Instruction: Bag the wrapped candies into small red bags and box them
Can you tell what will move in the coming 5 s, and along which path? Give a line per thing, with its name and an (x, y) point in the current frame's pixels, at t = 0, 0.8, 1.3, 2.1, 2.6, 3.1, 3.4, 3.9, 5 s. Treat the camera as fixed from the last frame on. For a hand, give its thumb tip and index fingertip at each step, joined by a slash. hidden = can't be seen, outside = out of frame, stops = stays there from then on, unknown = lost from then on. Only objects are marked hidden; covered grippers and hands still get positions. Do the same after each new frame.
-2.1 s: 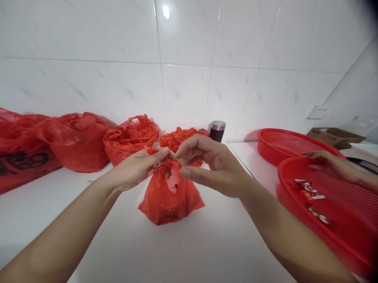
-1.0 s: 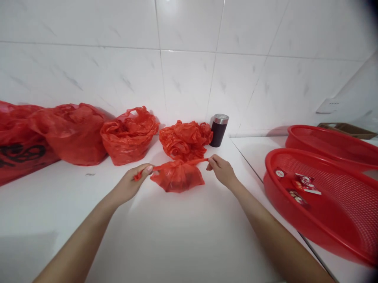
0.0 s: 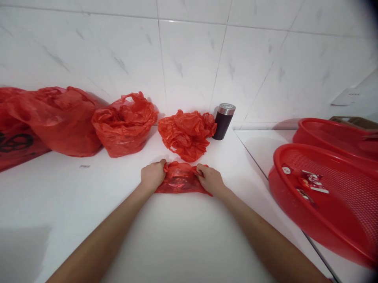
small red plastic bag: (180, 178) (184, 187) (185, 191) (178, 185) (138, 182) outside outside stops
small red plastic bag: hidden hidden hidden hidden hidden (198, 129) (200, 104) (186, 153) (207, 167)
left hand: (165, 166)/(165, 167) (176, 167)/(172, 164) (184, 174)/(187, 170) (137, 152)/(137, 146) (135, 174)/(135, 175) (34, 198)/outside (108, 175)/(94, 158) (152, 157)/(160, 156) (153, 168)/(157, 156)
right hand: (199, 173)/(201, 176) (196, 174)/(199, 176) (199, 174)/(203, 178) (214, 157)/(214, 159) (221, 141)/(220, 144) (194, 128)/(194, 124) (215, 105)/(214, 100) (233, 150)/(234, 145) (283, 145)/(281, 146)

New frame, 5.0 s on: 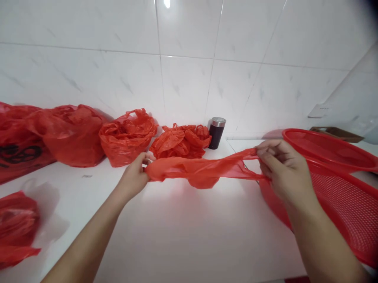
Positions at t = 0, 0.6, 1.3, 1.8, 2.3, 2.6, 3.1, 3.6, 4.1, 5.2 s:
small red plastic bag: (201, 170) (191, 191) (192, 203) (191, 211) (189, 219) (197, 214) (183, 211) (185, 212) (184, 210) (155, 200)
red plastic colander: (334, 206) (334, 206) (318, 194) (271, 188) stops
red and white wrapped candies: hidden hidden hidden (233, 168) (233, 153) (207, 154) (196, 212) (196, 212) (196, 212) hidden
red and white wrapped candies: hidden hidden hidden (266, 189) (266, 189) (266, 189) (266, 189) (258, 190) (245, 162) hidden
left hand: (155, 174)/(159, 163) (149, 177)/(151, 183) (166, 199)/(159, 176) unknown
right hand: (257, 149)/(256, 151) (224, 198)/(211, 191) (262, 181)/(261, 178) (234, 170)/(242, 162) (232, 157)/(231, 157) (210, 167)/(205, 162) (204, 203)/(196, 196) (253, 193)/(249, 176) (241, 166)/(241, 163) (233, 151)/(231, 151)

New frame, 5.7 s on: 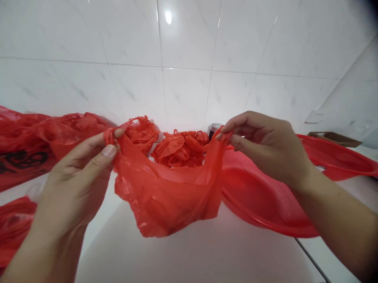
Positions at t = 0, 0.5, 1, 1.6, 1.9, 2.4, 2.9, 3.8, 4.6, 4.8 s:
small red plastic bag: (168, 197) (159, 211) (156, 203) (164, 201) (168, 204) (159, 207) (163, 213) (169, 195) stops
right hand: (231, 138)/(224, 133) (174, 147)/(152, 137) (179, 178)/(168, 179) (174, 171)/(166, 164) (171, 181)/(164, 183) (186, 177)/(181, 178) (165, 193)/(169, 197) (179, 177)/(180, 181) (179, 176)/(181, 178) (179, 176)/(181, 178)

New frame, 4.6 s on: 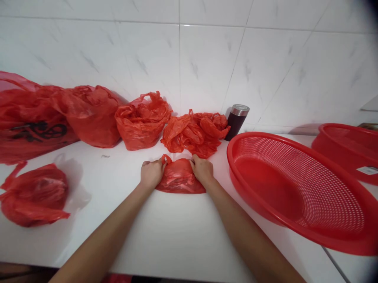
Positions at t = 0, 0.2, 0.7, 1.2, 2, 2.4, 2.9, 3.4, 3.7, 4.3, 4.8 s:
small red plastic bag: (179, 177) (179, 177) (177, 177) (172, 176) (176, 171) (177, 176) (90, 158) outside outside outside outside
left hand: (165, 162)/(163, 163) (166, 163)/(163, 163) (160, 160)/(159, 169) (141, 156)/(145, 163) (132, 159)/(139, 154) (176, 167)/(181, 159) (92, 132)/(96, 132) unknown

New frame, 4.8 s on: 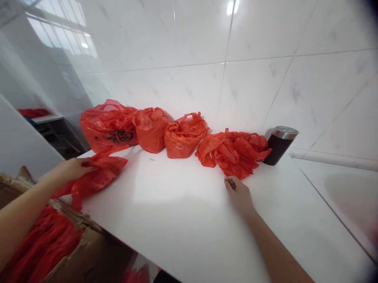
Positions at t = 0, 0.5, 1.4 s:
small red plastic bag: hidden (247, 149) (251, 177)
left hand: (97, 167)/(95, 165) (182, 160)/(181, 158) (216, 166)/(214, 167)
right hand: (226, 182)/(225, 183) (249, 164)/(246, 158) (296, 170)/(296, 167)

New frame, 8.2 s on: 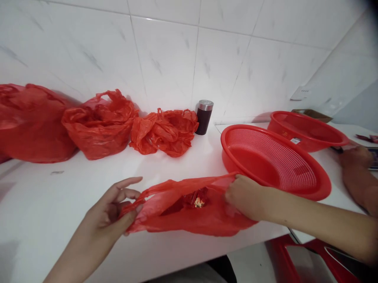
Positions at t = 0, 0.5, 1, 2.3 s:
small red plastic bag: (189, 207) (166, 198) (157, 179) (148, 185)
right hand: (222, 199)/(236, 206) (237, 162)/(243, 158) (239, 99)/(233, 102) (164, 140)/(153, 132)

